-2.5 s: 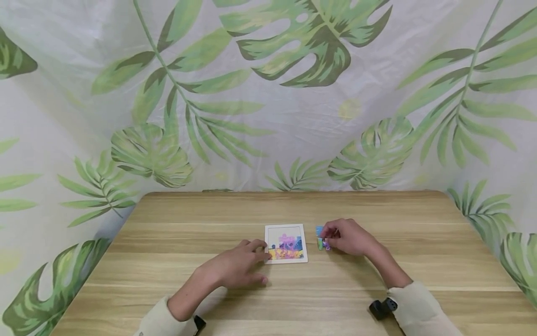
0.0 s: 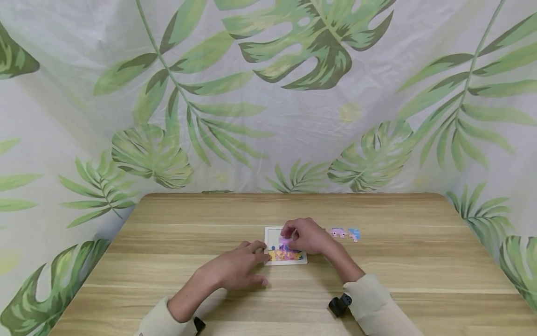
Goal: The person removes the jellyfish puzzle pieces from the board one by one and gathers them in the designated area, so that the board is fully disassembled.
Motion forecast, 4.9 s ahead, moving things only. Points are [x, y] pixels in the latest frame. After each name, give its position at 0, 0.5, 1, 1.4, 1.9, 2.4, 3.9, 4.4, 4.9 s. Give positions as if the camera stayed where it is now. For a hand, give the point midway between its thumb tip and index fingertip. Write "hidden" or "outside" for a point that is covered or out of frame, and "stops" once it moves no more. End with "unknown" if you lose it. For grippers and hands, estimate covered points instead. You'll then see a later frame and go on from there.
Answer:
pink and purple puzzle piece: [285, 244] [285, 243] [285, 242] [285, 242] [294, 240] [306, 244] [346, 247] [342, 246] [340, 247]
right hand: [276, 241] [276, 239] [276, 239] [275, 237] [284, 234] [296, 236] [334, 240] [331, 239] [328, 239]

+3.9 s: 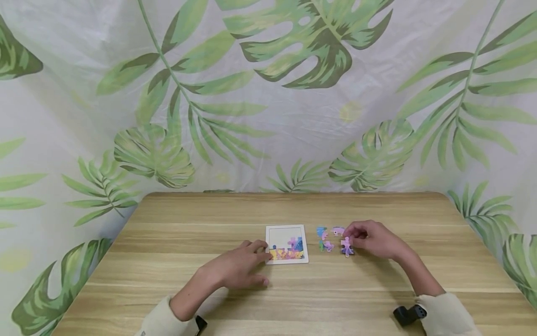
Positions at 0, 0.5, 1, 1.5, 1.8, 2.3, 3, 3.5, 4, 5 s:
right hand: [335, 239] [332, 237] [329, 238] [328, 242] [323, 239] [314, 240] [300, 237] [290, 239] [287, 242] [287, 235]

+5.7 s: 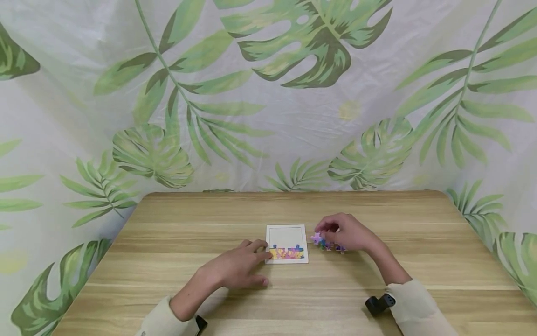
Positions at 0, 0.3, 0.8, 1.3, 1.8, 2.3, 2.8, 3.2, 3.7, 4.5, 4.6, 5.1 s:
pink and blue puzzle piece: [320, 240] [331, 239] [348, 242] [358, 244] [356, 244] [356, 245] [355, 245] hidden hidden [356, 244] stops
right hand: [309, 233] [321, 234] [337, 237] [346, 238] [343, 239] [343, 243] [343, 242] [332, 238] [301, 237] [271, 248] stops

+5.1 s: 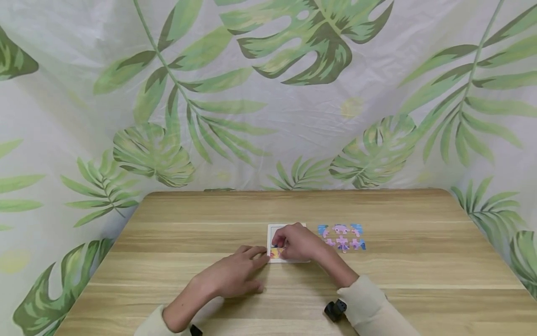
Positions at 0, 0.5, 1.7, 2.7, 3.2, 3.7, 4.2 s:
yellow-orange corner puzzle piece: [275, 252] [276, 251] [296, 255] [326, 259] stops
right hand: [269, 250] [269, 248] [287, 247] [314, 251] [318, 252] stops

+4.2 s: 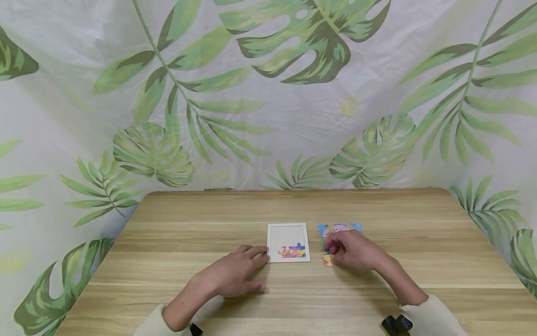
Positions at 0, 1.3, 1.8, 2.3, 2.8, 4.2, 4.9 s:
pink and orange puzzle piece: [289, 252] [289, 252] [287, 252] [287, 251] [288, 253] [343, 258] [344, 260]
right hand: [319, 253] [283, 248] [281, 248] [279, 249] [281, 248] [333, 251] [333, 254]

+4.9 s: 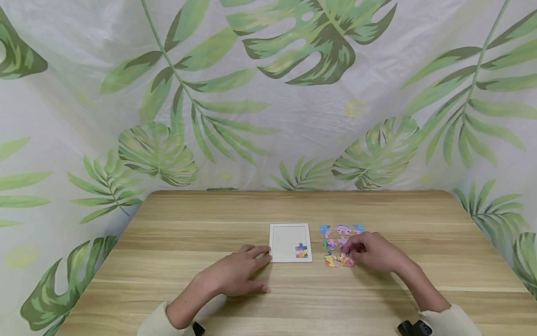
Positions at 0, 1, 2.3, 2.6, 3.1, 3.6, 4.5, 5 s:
right hand: [336, 255] [338, 256] [301, 245] [294, 246] [294, 248] [292, 252] [292, 248] [301, 247]

